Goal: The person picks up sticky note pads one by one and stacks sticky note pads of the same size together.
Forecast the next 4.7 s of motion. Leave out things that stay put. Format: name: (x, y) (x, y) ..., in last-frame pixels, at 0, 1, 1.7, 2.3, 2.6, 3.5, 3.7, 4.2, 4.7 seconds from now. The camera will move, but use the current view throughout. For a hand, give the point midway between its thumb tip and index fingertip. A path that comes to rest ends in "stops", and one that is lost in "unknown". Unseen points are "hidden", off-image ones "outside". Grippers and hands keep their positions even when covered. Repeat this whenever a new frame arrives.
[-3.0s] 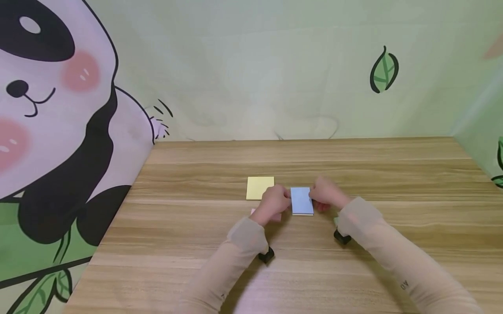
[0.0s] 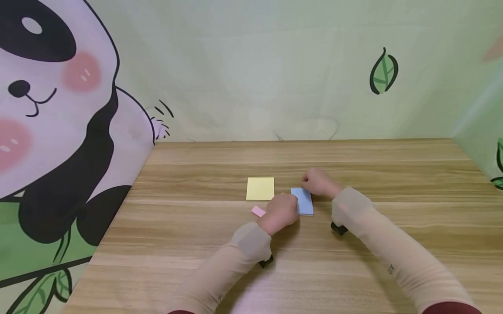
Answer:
right hand: (299, 184) (296, 187) (292, 184) (290, 186) (290, 186) (289, 188) (293, 185) (307, 188) (304, 190)

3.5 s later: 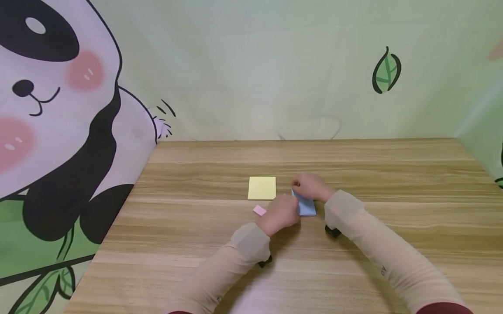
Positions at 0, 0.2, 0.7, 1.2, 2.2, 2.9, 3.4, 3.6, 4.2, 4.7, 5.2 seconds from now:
blue sticky note pad stack: (305, 202) (304, 202) (304, 202) (305, 201) (304, 201) (304, 199) (304, 194) stops
left hand: (287, 211) (287, 210) (282, 201) (286, 199) (286, 200) (286, 199) (286, 193) stops
right hand: (290, 187) (295, 184) (309, 187) (306, 190) (305, 191) (305, 189) stops

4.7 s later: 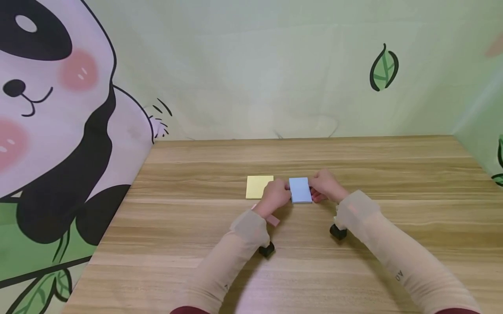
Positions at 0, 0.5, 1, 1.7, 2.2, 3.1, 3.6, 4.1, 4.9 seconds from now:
narrow pink sticky note pad: (266, 215) (266, 215) (266, 215) (266, 215) (266, 215) (267, 216) (269, 216) (275, 223) (277, 223)
left hand: (281, 192) (280, 193) (281, 194) (279, 203) (265, 208) (258, 209) (259, 211) (265, 213) (266, 213)
right hand: (302, 183) (302, 185) (304, 184) (299, 191) (288, 199) (273, 206) (269, 208) (270, 212) (274, 213)

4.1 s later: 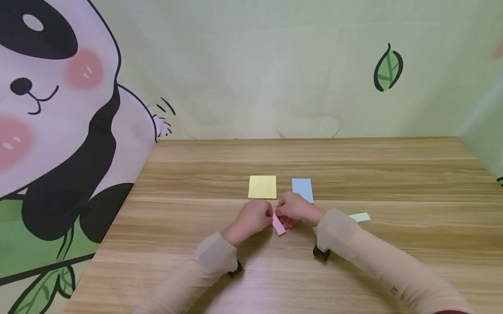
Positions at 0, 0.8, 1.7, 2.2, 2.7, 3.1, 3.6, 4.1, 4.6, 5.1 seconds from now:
left hand: (267, 213) (269, 213) (268, 213) (270, 217) (270, 220) (270, 223) (270, 223) (273, 215) (282, 219) (297, 220)
right hand: (272, 212) (276, 213) (277, 216) (279, 217) (280, 218) (281, 219) (280, 221) (287, 219) (303, 211) (321, 206)

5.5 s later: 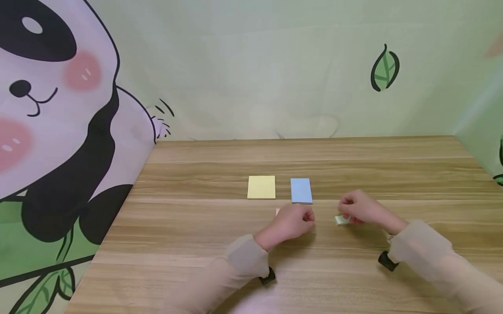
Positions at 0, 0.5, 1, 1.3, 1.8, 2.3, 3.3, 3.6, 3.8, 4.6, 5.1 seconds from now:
left hand: (305, 218) (315, 215) (324, 213) (325, 215) (328, 218) (328, 221) (329, 214) stops
right hand: (330, 205) (336, 209) (340, 217) (341, 217) (342, 217) (340, 215) (340, 207) (338, 208) (337, 207) stops

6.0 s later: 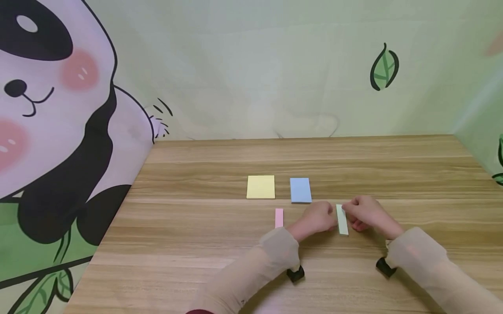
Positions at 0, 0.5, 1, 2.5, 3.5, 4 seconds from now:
narrow pale green sticky note pad: (342, 219) (342, 220) (342, 219) (334, 217) (306, 216) (295, 216)
left hand: (321, 215) (320, 223) (319, 227) (312, 222) (281, 210) (271, 210)
right hand: (335, 206) (334, 207) (332, 209) (325, 207) (298, 203) (289, 204)

